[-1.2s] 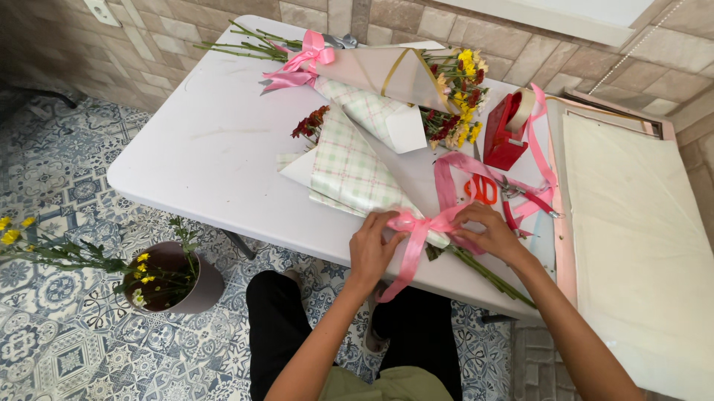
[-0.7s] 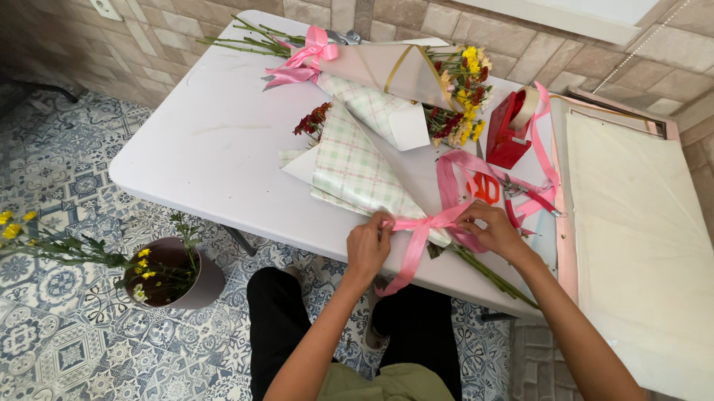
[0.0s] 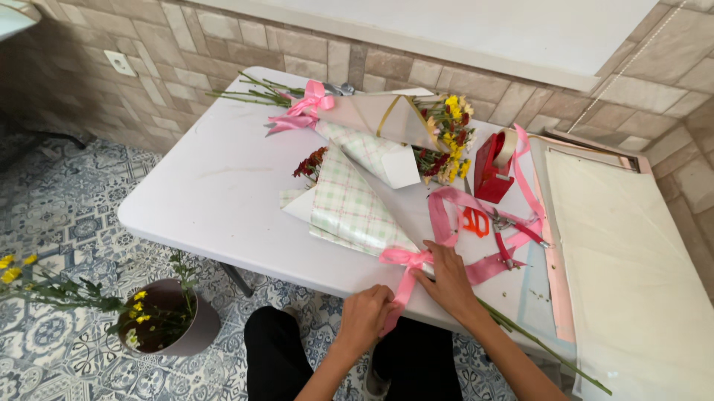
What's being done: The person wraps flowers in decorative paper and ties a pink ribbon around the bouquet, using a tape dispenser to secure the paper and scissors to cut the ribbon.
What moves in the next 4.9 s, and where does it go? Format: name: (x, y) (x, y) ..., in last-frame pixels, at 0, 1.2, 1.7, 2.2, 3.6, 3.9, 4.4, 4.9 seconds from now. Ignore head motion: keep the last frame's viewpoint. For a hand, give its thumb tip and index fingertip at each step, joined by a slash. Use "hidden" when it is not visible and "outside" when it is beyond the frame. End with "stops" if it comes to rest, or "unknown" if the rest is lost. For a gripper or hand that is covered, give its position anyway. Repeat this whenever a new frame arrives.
red flower bouquet in green plaid paper with pink ribbon: (357, 213) (343, 173) (324, 159) (315, 117) (383, 113) (400, 79) (412, 103) (417, 104)
left hand: (396, 306)/(388, 303) (323, 257)/(318, 257) (337, 209)/(338, 201) (312, 164)/(317, 155) (321, 122)/(332, 82) (334, 86)/(342, 49) (348, 100)/(359, 86) (356, 107)/(358, 84)
right hand: (412, 270)/(424, 246) (387, 255)/(398, 243) (344, 259)/(360, 241) (337, 183)/(347, 162) (351, 114)/(367, 113) (368, 74)/(383, 83) (383, 97)/(392, 109) (374, 100)/(376, 93)

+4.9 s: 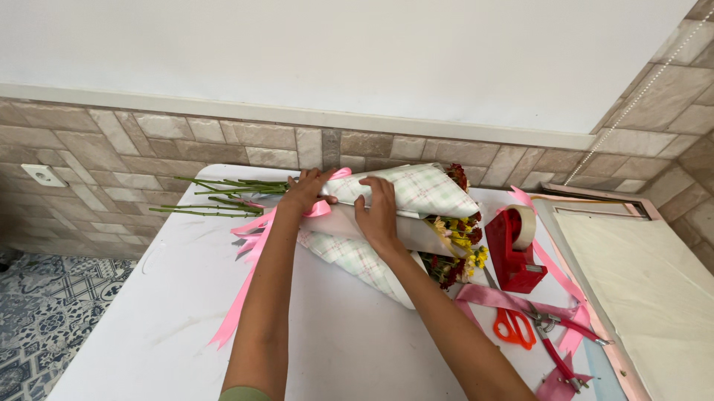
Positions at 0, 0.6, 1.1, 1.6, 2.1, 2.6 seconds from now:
left hand: (338, 199)/(336, 170) (339, 192)/(328, 177) (323, 189)/(325, 169) (316, 188)/(323, 170) (335, 194)/(324, 172) (333, 191)/(323, 170)
right hand: (362, 196)/(362, 187) (359, 201)/(361, 184) (370, 194)/(370, 175) (372, 194)/(366, 177) stops

